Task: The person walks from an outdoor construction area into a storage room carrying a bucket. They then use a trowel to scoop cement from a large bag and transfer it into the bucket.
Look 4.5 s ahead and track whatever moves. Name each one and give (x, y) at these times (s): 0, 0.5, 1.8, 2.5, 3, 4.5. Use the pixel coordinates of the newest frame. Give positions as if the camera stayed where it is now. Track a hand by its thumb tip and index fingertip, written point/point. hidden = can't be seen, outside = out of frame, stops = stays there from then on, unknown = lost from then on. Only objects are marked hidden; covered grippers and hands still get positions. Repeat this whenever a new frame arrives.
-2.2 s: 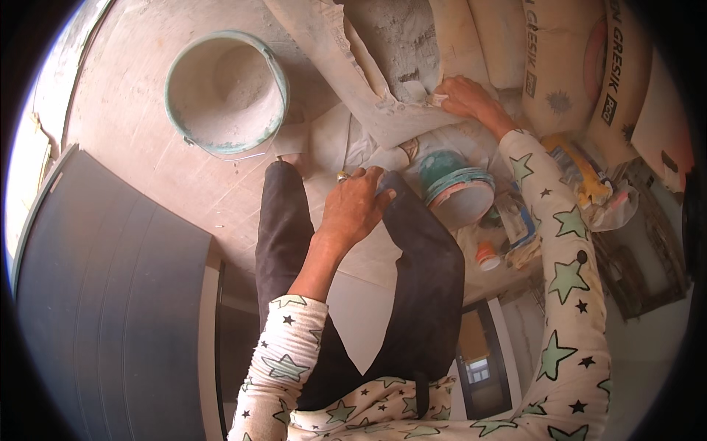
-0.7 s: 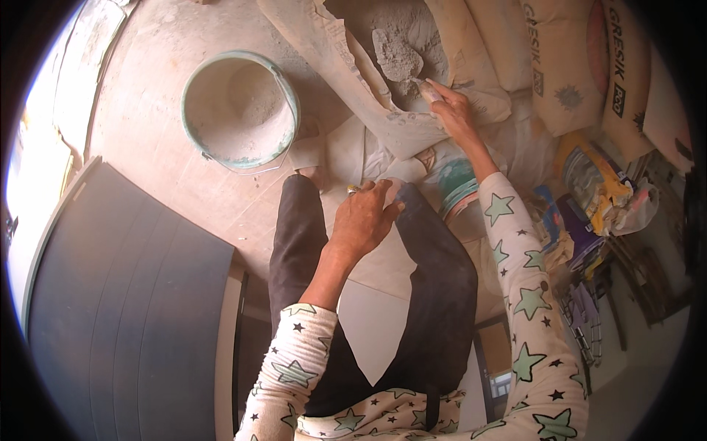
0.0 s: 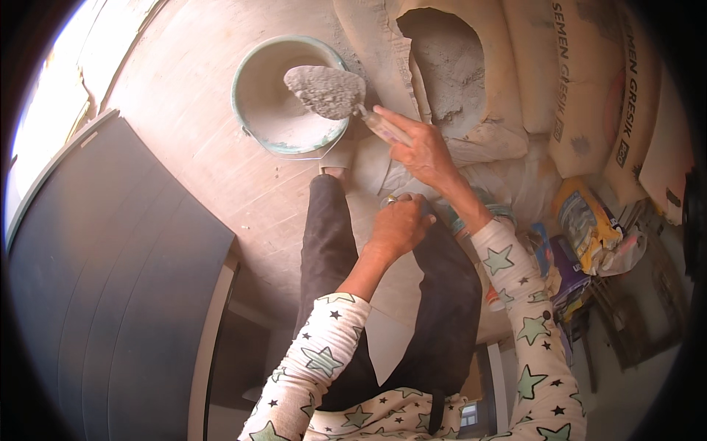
metal trowel with wooden handle: (347, 101) (303, 94) (454, 119) (428, 119) (434, 75) (453, 93)
right hand: (397, 143)/(381, 107) (340, 119)/(318, 101) (473, 148)/(468, 127) (442, 135)/(431, 117) (452, 116)/(448, 93) (484, 152)/(476, 115)

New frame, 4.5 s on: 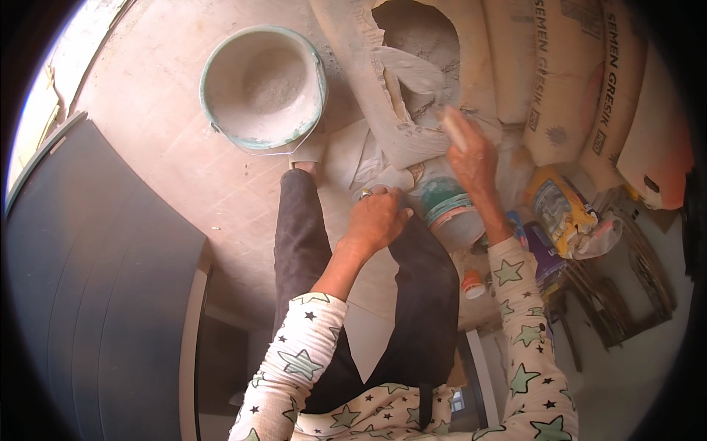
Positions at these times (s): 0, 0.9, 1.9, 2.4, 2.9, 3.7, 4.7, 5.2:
metal trowel with wooden handle: (429, 86) hidden hidden (459, 123) (452, 131) (455, 126) (446, 130) (414, 125)
left hand: (407, 213)/(398, 193) (411, 208)/(399, 196) (414, 200)/(402, 183) (413, 199)/(401, 181) (414, 200)/(402, 185) (408, 201)/(396, 183) (413, 210)/(400, 188) (411, 211)/(399, 189)
right hand: (460, 144)/(452, 107) (449, 78)/(446, 80) (474, 108)/(471, 101) (473, 132)/(474, 125) (464, 141)/(461, 134) (471, 143)/(463, 121) (458, 143)/(450, 133) (424, 138)/(415, 125)

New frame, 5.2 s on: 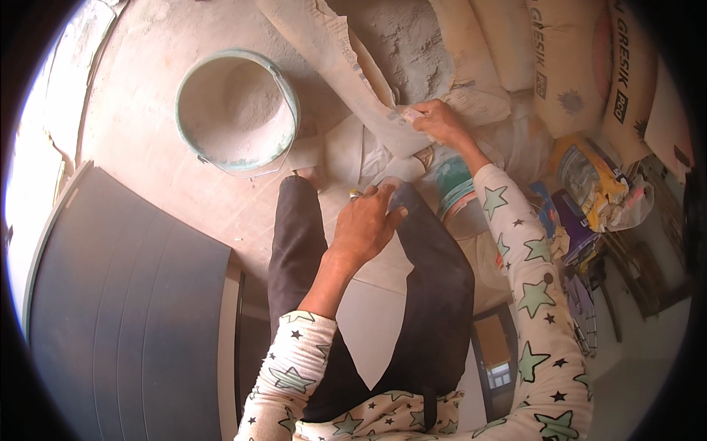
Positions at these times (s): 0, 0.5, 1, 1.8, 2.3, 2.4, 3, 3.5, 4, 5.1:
metal trowel with wooden handle: (405, 112) (388, 76) (402, 58) (247, 113) (385, 93) (410, 70) (407, 39) (392, 85) (388, 78) (381, 65)
right hand: (417, 125)/(408, 112) (412, 107)/(402, 89) (439, 103)/(431, 80) (292, 127)/(272, 111) (417, 130)/(406, 96) (436, 123)/(432, 93) (418, 76)/(420, 52) (397, 96)/(389, 75) (393, 85)/(385, 68) (428, 113)/(410, 85)

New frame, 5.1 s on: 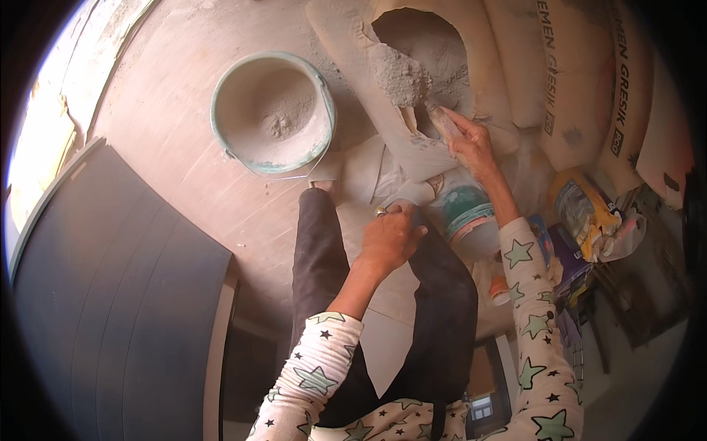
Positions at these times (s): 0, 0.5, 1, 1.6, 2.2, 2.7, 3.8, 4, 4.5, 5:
metal trowel with wooden handle: (416, 92) (303, 117) (285, 117) (437, 79) (450, 44) (424, 35) (406, 88) (406, 69) (413, 68) (301, 108)
left hand: (421, 231)/(413, 207) (417, 225)/(407, 210) (417, 224)/(407, 212) (414, 225)/(404, 208) (426, 241)/(415, 219) (422, 240)/(413, 217) (416, 234)/(406, 213) (417, 224)/(407, 205) (409, 220)/(399, 202) (410, 223)/(399, 207)
right hand: (454, 144)/(440, 114) (345, 138)/(332, 115) (330, 135)/(309, 117) (447, 119)/(450, 98) (450, 56)/(456, 36) (437, 64)/(433, 38) (417, 105)/(403, 83) (429, 108)/(421, 85) (442, 116)/(434, 86) (353, 135)/(332, 109)

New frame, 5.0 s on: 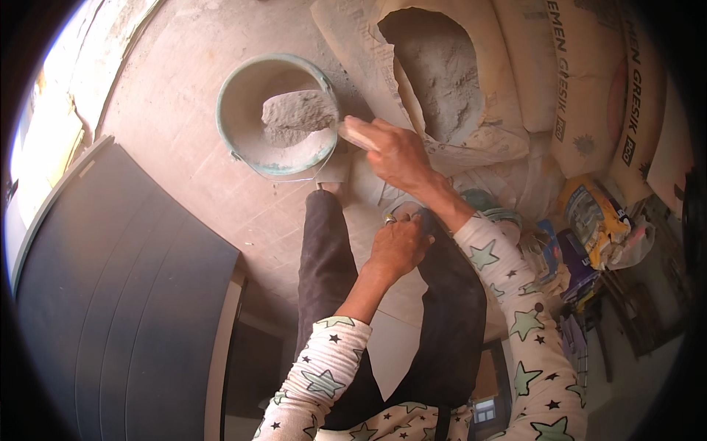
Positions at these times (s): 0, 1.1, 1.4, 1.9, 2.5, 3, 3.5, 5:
metal trowel with wooden handle: (320, 117) (457, 107) (441, 130) (447, 138) (422, 95) (428, 85) (458, 38) (427, 50)
left hand: (426, 239)/(417, 221) (429, 240)/(420, 220) (428, 244)/(421, 224) (434, 250)/(426, 229) (438, 254)/(430, 231) (442, 250)/(433, 226) (449, 264)/(441, 238) (441, 255)/(432, 230)
right hand: (374, 148)/(353, 119) (475, 143)/(470, 116) (462, 147)/(449, 128) (460, 148)/(448, 132) (426, 100)/(421, 91) (439, 105)/(434, 82) (462, 73)/(465, 51) (452, 95)/(439, 71)

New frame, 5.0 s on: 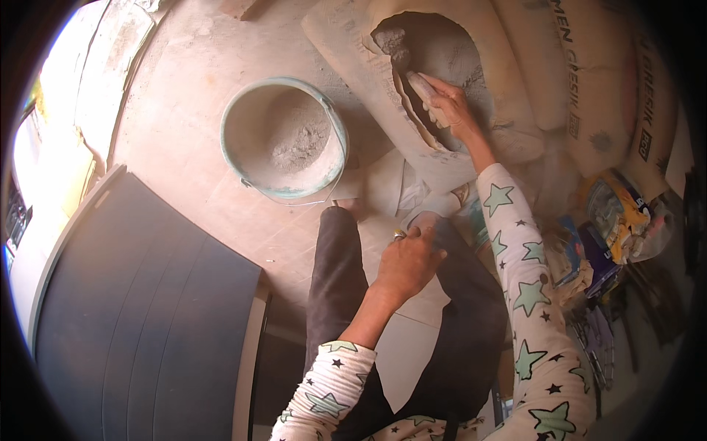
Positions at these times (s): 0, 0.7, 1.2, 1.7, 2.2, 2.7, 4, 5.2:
metal trowel with wooden handle: (404, 64) (390, 84) (297, 122) (314, 126) (454, 70) (452, 43) (404, 37) (405, 57)
left hand: (441, 253)/(430, 231) (420, 229)/(409, 213) (428, 236)/(419, 227) (430, 236)/(419, 222) (437, 241)/(428, 224) (454, 252)/(442, 229) (443, 254)/(435, 226) (416, 229)/(406, 208)
right hand: (434, 101)/(420, 82) (433, 125)/(419, 100) (336, 143)/(317, 124) (374, 154)/(351, 130) (456, 105)/(463, 88) (445, 51)/(457, 34) (410, 53)/(403, 29) (435, 95)/(424, 72)

